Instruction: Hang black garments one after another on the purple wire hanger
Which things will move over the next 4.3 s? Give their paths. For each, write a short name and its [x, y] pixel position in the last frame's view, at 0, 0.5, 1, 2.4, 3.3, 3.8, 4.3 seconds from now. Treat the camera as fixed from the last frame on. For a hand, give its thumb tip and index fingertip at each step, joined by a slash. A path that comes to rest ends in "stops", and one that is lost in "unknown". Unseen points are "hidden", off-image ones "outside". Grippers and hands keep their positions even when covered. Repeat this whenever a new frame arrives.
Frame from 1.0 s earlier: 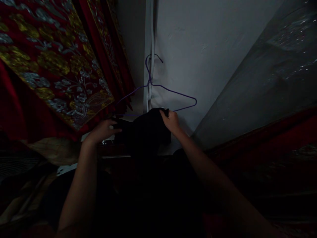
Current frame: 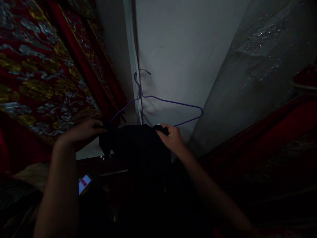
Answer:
black zip-up garment: [143, 165] [143, 164] [145, 167] [141, 168] [155, 160] [160, 154] [153, 149]
left hand: [109, 130]/[104, 132] [101, 130]/[98, 135] [104, 137]/[105, 136] unknown
right hand: [157, 130]/[161, 136] [156, 130]/[161, 137] [157, 127]/[161, 134] [156, 123]/[157, 129] [176, 115]/[182, 103] unknown

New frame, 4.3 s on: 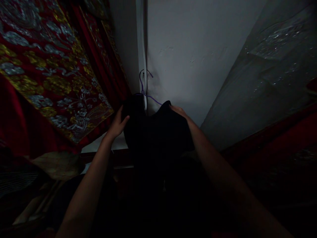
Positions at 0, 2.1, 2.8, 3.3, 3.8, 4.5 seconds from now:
black zip-up garment: [156, 147] [149, 177] [148, 150] [150, 148] [140, 149] [146, 145]
purple wire hanger: [146, 102] [144, 129] [151, 101] [149, 99] [154, 102] [154, 102]
left hand: [129, 116]/[124, 105] [125, 118]/[128, 129] unknown
right hand: [171, 102]/[169, 108] [192, 137]/[188, 137] [202, 119]/[191, 118] [200, 110]/[191, 111] [163, 137]/[160, 142] [148, 153]/[151, 159]

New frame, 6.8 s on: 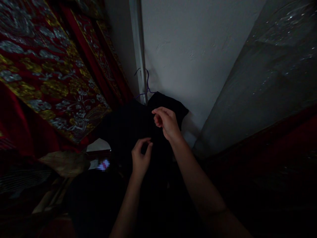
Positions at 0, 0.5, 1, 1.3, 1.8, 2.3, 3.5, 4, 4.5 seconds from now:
black zip-up garment: [146, 136] [147, 141] [145, 145] [152, 158] [159, 179] [160, 173] [155, 157] [144, 160] [148, 154]
purple wire hanger: [147, 97] [147, 97] [147, 97] [147, 97] [147, 97] [147, 97] [152, 102] [150, 104] [153, 102]
left hand: [151, 143]/[151, 139] [149, 109]/[150, 110] [109, 139]/[114, 141] [138, 142]/[139, 143] [164, 151]/[166, 151] [150, 156]/[147, 160] [115, 127]/[117, 129] [110, 122]/[112, 126] [129, 110]/[134, 103]
right hand: [155, 110]/[153, 113] [151, 118]/[151, 121] [145, 156]/[146, 159] [157, 155]/[157, 158] [168, 144]/[156, 145] [166, 141]/[165, 145] [169, 123]/[167, 124] [167, 125]/[166, 127] [166, 129]/[161, 128]

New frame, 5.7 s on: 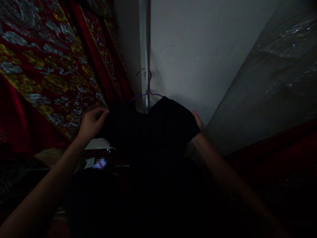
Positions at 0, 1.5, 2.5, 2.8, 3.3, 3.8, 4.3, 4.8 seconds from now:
black zip-up garment: [151, 144] [139, 152] [154, 149] [152, 149] [152, 147] [151, 144] [152, 145] [147, 146]
purple wire hanger: [148, 102] [129, 105] [149, 107] stops
left hand: [108, 110]/[109, 111] [105, 112]/[98, 102] [151, 161]/[149, 155] [149, 164]/[141, 153] [152, 167]/[153, 166] [155, 165]/[157, 168] [153, 141]/[150, 130] [145, 117]/[147, 118]

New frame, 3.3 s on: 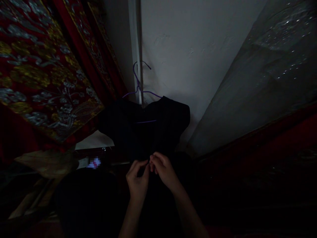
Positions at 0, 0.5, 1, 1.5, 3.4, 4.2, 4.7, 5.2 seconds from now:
black zip-up garment: [148, 144] [146, 141] [147, 142] [142, 144] [155, 175] [159, 181] [154, 160] [153, 159]
left hand: [148, 164]/[149, 164] [151, 162]/[153, 165] [148, 138]/[145, 127] [139, 114]/[141, 115] [151, 129]/[151, 132] [162, 155]/[163, 146] [148, 140]/[146, 146] [132, 155]/[129, 150]
right hand: [150, 156]/[151, 164] [154, 140]/[152, 144] [151, 109]/[148, 115] [145, 118]/[145, 125] [145, 152]/[149, 141] [158, 147]/[168, 140] [150, 112]/[149, 111] [157, 117]/[158, 119]

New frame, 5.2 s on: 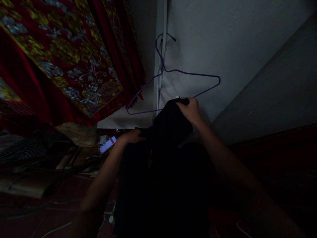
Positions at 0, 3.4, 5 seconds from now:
black zip-up garment: [167, 142] [162, 116] [161, 125]
purple wire hanger: [166, 84] [150, 62] [188, 73]
left hand: [147, 136]/[145, 132] [131, 67]/[132, 71] unknown
right hand: [176, 101]/[177, 105] [206, 56]/[199, 69] [193, 100]/[213, 72]

